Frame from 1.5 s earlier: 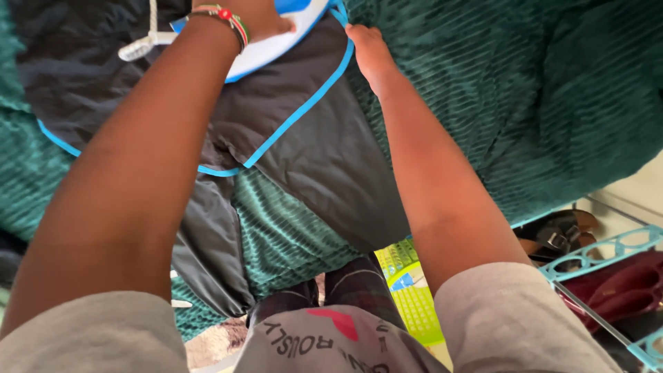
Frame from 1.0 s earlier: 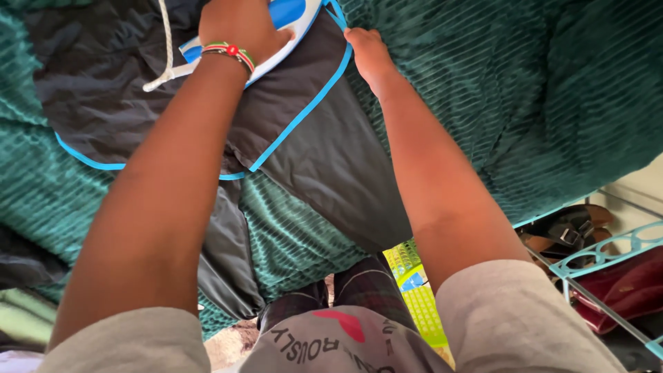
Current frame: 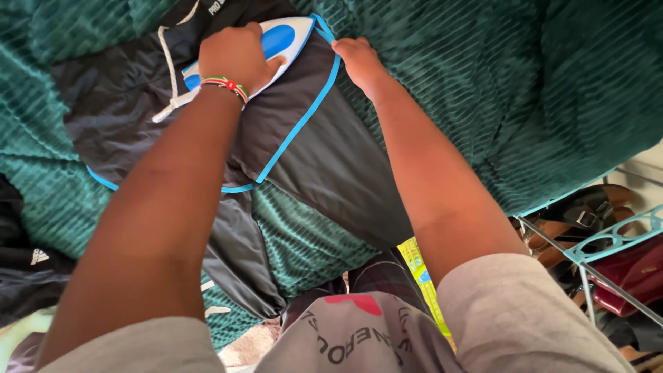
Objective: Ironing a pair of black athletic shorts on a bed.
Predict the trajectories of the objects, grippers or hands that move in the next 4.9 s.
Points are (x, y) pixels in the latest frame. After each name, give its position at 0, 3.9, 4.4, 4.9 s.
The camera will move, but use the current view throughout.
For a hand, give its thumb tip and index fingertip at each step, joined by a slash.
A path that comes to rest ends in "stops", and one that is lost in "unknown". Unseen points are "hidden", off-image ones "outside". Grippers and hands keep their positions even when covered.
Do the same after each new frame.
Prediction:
right hand: (336, 42)/(333, 48) (342, 25)/(345, 36) (347, 24)/(355, 38) (348, 24)/(355, 36)

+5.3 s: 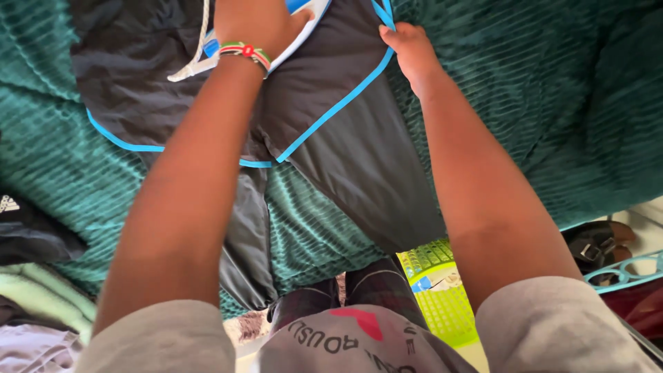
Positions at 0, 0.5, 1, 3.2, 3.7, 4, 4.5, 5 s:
blue and white iron: (269, 25) (270, 24) (281, 10) (279, 4) (291, 22) (290, 28) (283, 23) (330, 25)
left hand: (310, 12)/(274, 14) (289, 27)/(249, 5) (312, 16)/outside (316, 12)/outside (323, 24)/outside (320, 26)/(280, 11) outside (360, 3)/outside
right hand: (382, 28)/(392, 46) (389, 36)/(387, 47) (386, 35)/(385, 50) outside (390, 58)/(420, 69) (384, 70)/(426, 53) (412, 47)/(421, 59) (390, 72)/(425, 61)

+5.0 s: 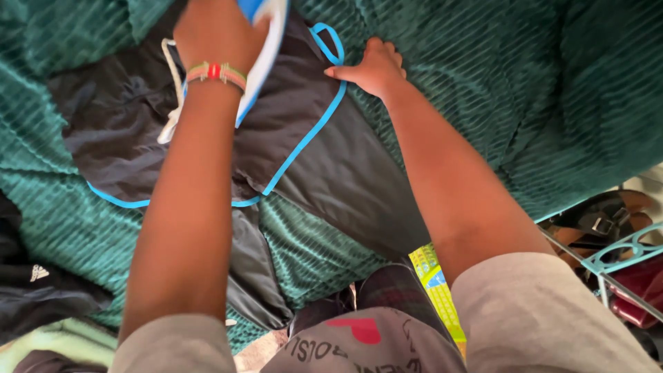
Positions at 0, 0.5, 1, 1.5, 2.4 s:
blue and white iron: (249, 50) (256, 67) (257, 57) (254, 61) (248, 65)
left hand: (271, 21)/(235, 15) (284, 62)/(255, 43) (282, 51)/(254, 36) (271, 53)/(241, 43) (280, 54)/(252, 44)

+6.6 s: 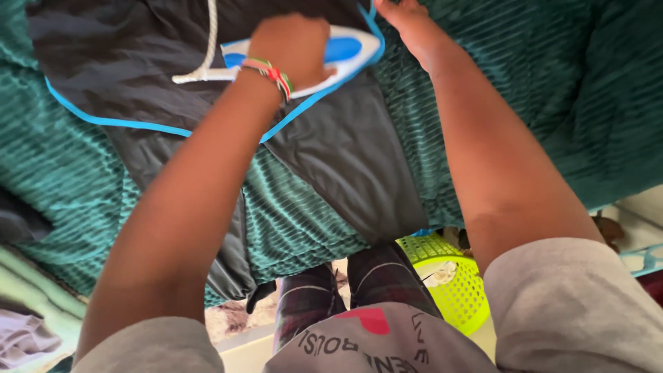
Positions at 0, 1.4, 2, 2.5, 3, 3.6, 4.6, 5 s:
blue and white iron: (302, 58) (421, 40) (441, 76) (475, 67) (479, 60) outside (257, 193) (274, 169)
black athletic shorts with blue trim: (254, 109) (254, 109) (254, 109) (225, 116) (193, 124) (193, 124) (193, 124) (197, 139)
left hand: (331, 71)/(317, 42) (415, 104)/(399, 81) outside/(202, 4) unknown

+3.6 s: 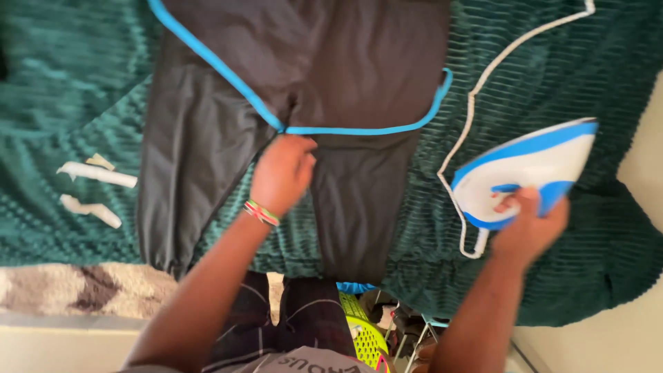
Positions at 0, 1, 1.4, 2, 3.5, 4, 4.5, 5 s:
blue and white iron: (518, 174) (309, 186) (319, 169) (335, 166) (323, 99) (331, 103) stops
black athletic shorts with blue trim: (295, 88) (295, 88) (268, 89) (254, 85) (269, 86) (292, 82) (293, 76) (298, 85)
left hand: (307, 161)/(310, 147) (245, 119)/(252, 124) (248, 93)/(238, 93) (275, 127)/(265, 109) (275, 127)/(285, 98) (281, 58)/(278, 62) (288, 49)/(271, 65) (289, 47)/(271, 64)
right hand: (525, 187)/(532, 180) (312, 207)/(331, 191) (314, 180)/(339, 174) (330, 172)/(355, 167) (318, 78)/(344, 89) (338, 75)/(359, 77) (331, 84)/(350, 90) (332, 89)/(354, 94)

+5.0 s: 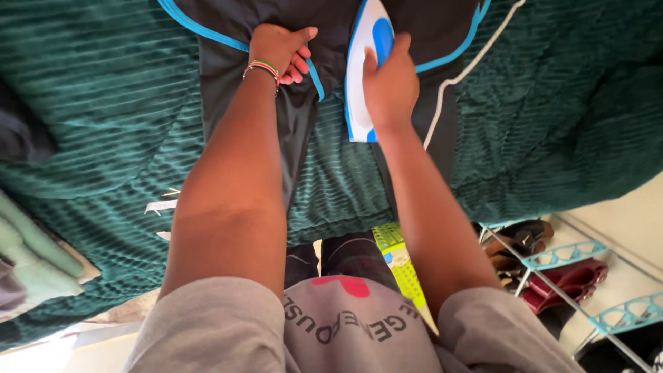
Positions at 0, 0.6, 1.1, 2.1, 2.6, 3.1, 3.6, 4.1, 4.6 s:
blue and white iron: (371, 70) (369, 87) (379, 64) (428, 77) (378, 94) (373, 93) (373, 91) (377, 86) (388, 73)
left hand: (314, 31)/(303, 55) (316, 33)/(305, 58) (317, 36)/(306, 59) (323, 35)/(310, 59) (325, 37)/(310, 60) (323, 35)/(309, 60) (323, 38)/(308, 62) stops
right hand: (369, 51)/(393, 44) (367, 79)/(396, 48) (376, 42)/(406, 10) (438, 47)/(477, 22) (374, 84)/(406, 46) (369, 79)/(401, 43) (369, 77)/(400, 44) (374, 72)/(407, 38) (388, 54)/(415, 22)

